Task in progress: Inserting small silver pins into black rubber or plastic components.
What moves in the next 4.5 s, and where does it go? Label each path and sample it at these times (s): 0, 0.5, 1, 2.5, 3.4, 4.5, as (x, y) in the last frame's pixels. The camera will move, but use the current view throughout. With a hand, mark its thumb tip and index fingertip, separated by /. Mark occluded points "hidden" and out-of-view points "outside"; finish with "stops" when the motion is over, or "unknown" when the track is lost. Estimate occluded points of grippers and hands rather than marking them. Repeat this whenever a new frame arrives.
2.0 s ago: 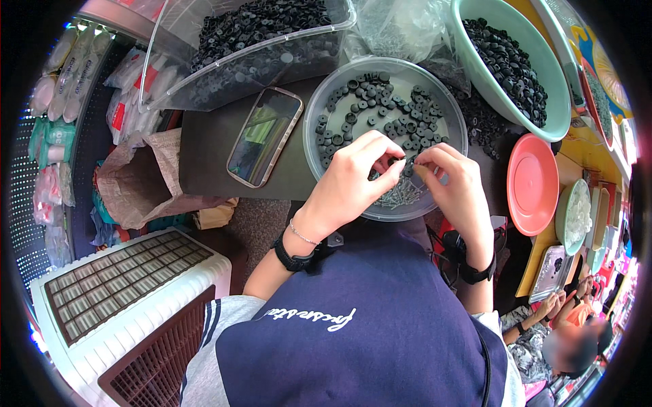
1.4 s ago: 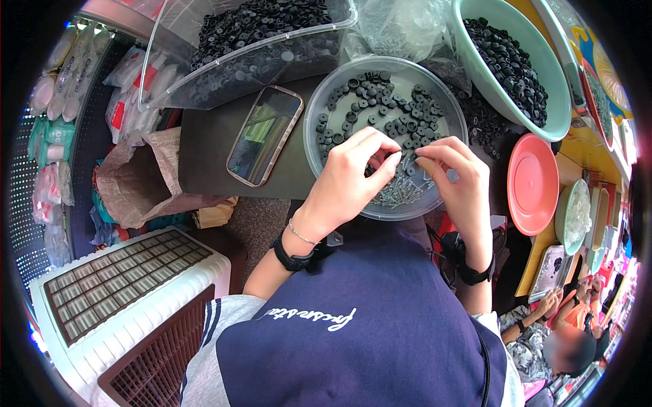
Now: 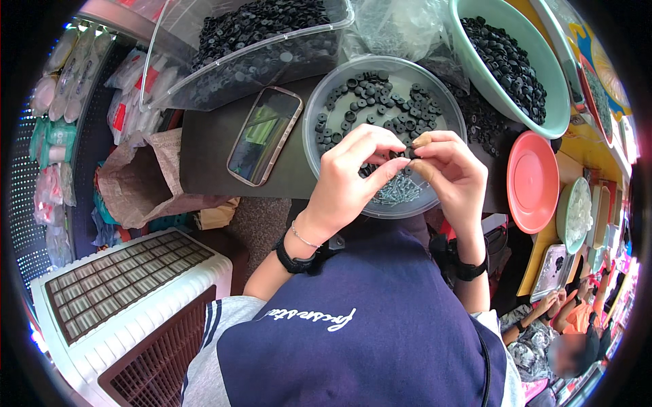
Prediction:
small black round cap: (410, 154) (425, 155) (422, 154) (414, 157) (412, 165) hidden
left hand: (403, 163)/(401, 149) (406, 169)/(396, 139) (406, 170)/(398, 142) (402, 168)/(402, 152) (401, 172)/(398, 140) (379, 158)/(379, 144)
right hand: (410, 167)/(414, 151) (418, 170)/(432, 161) (415, 169)/(428, 159) (418, 169)/(419, 150) (418, 167)/(415, 155) (504, 71)/(502, 50)

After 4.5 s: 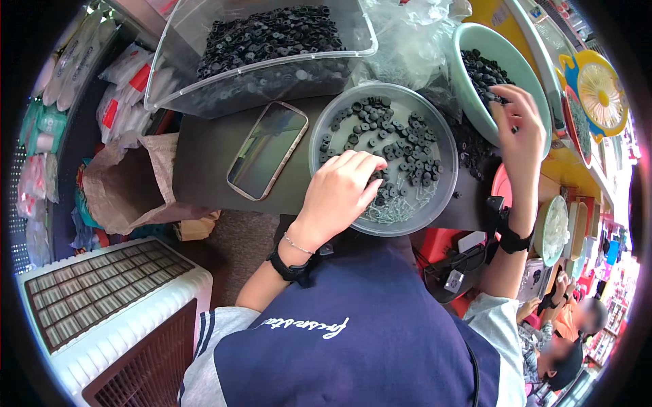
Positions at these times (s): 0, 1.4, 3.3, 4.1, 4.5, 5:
right hand: (496, 104)/(496, 85) (400, 112)/(402, 110) (443, 117)/(441, 111) (409, 159)/(400, 144) (395, 164)/(386, 154) (393, 172)/(382, 159)

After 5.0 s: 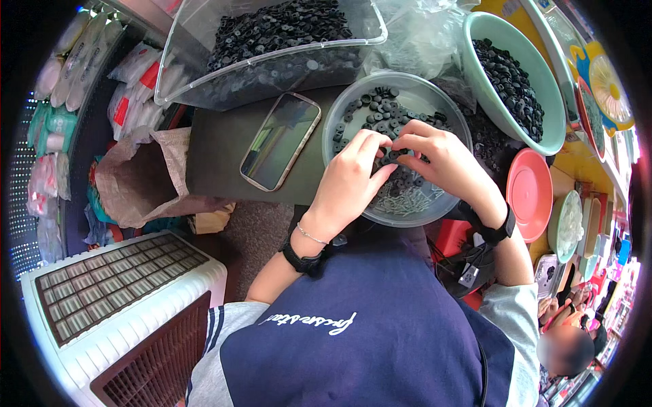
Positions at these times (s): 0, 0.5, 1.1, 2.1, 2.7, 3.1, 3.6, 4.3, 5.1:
small black round cap: (393, 155) (404, 171) (410, 174) (401, 162) (410, 174) (414, 176) (416, 177) (430, 177) (435, 173)
left hand: (392, 168)/(389, 146) (397, 182)/(401, 165) (409, 185)/(408, 168) (403, 174)/(401, 157) (411, 184)/(405, 168) (413, 187)/(409, 170) (412, 187)/(414, 171) (416, 190)/(421, 168) (414, 182)/(414, 165)
right hand: (406, 162)/(396, 149) (410, 179)/(411, 164) (417, 185)/(420, 170) (440, 177)/(442, 172) (422, 181)/(426, 172) (425, 180)/(429, 171) (429, 181)/(434, 173) (429, 186)/(439, 175) (427, 186)/(436, 175)

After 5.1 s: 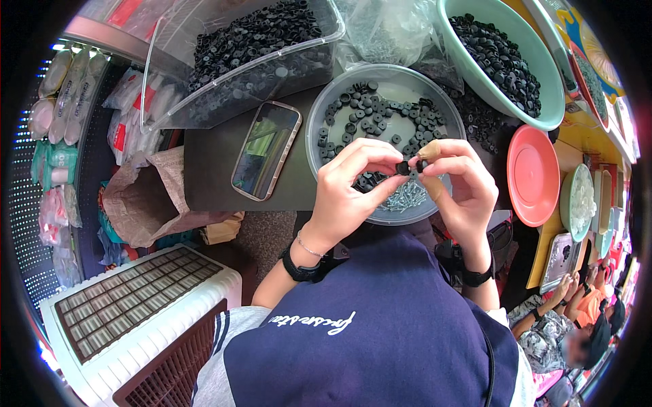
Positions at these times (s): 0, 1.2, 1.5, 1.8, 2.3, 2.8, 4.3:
small black round cap: (422, 165) (407, 182) (408, 182) (405, 182) (405, 183) hidden hidden
small black round cap: (402, 167) (400, 180) (400, 181) (399, 181) (401, 182) hidden hidden
left hand: (402, 176)/(399, 159) (395, 187)/(384, 153) (396, 188)/(384, 157) (396, 187)/(386, 156) (397, 188)/(393, 163) (355, 152)/(350, 120) (356, 149)/(357, 136)
right hand: (415, 180)/(422, 168) (411, 193)/(413, 169) (412, 190)/(417, 169) (410, 188)/(425, 175) (407, 187)/(435, 184) (510, 98)/(512, 85) (420, 171)/(424, 166)

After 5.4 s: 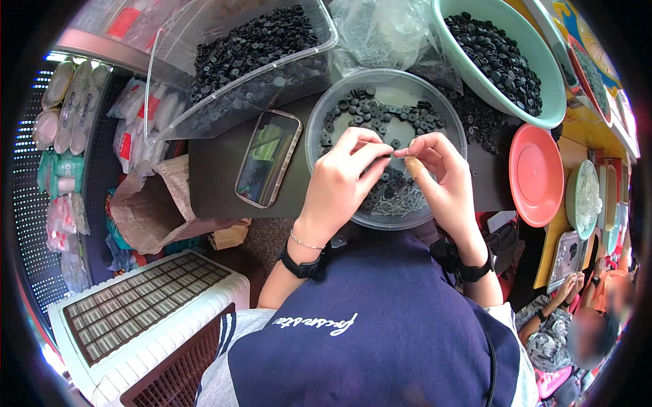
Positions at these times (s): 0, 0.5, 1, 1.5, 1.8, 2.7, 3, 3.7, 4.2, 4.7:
small black round cap: hidden (403, 157) (400, 163) (409, 160) (412, 160) (399, 164) (403, 168) (403, 174) (405, 174) hidden
left hand: (384, 164)/(385, 150) (390, 166)/(391, 159) (388, 170)/(392, 166) (393, 172)/(393, 159) (393, 171)/(391, 151) (392, 173)/(391, 151) (392, 177)/(391, 154) (396, 183)/(397, 160) (398, 185)/(396, 160) (366, 109)/(377, 85)
right hand: (407, 162)/(410, 151) (406, 164)/(411, 152) (401, 172)/(411, 166) (405, 178)/(406, 147) (409, 175)/(408, 153) (409, 173)/(406, 161) (409, 178)/(408, 166) (413, 178)/(408, 167) (409, 173)/(418, 167) (512, 80)/(515, 54)

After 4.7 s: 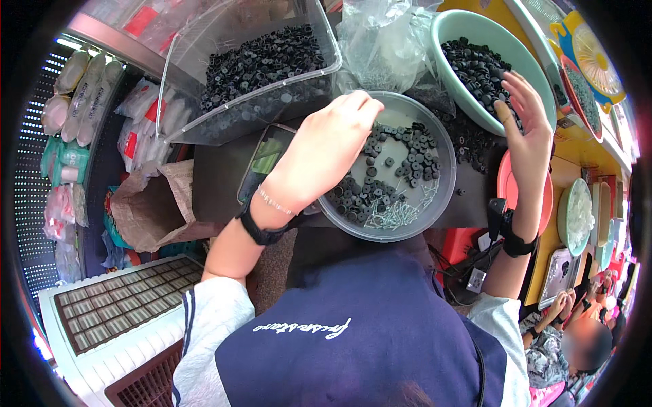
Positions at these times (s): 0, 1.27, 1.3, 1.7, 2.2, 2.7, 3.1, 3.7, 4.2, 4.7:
small silver pin: hidden (386, 119) (386, 119) (384, 160) (389, 174) (388, 176) (389, 179) (390, 179) (390, 174) (392, 184)
left hand: (364, 127)/(374, 106) (373, 124)/(367, 119) (373, 126)/(367, 120) (378, 173)/(377, 167) (385, 188)/(381, 180) (384, 187)/(379, 181) (384, 193)/(383, 184) (383, 186)/(379, 181) (381, 181)/(378, 178) (387, 192)/(386, 190)
right hand: (501, 102)/(505, 77) (401, 178)/(404, 170) (401, 178)/(404, 169) (401, 171)/(402, 163) (402, 170)/(391, 159) (400, 175)/(394, 161) (396, 181)/(392, 170) (396, 180)/(394, 173) (397, 176)/(399, 169) (394, 176)/(397, 167)

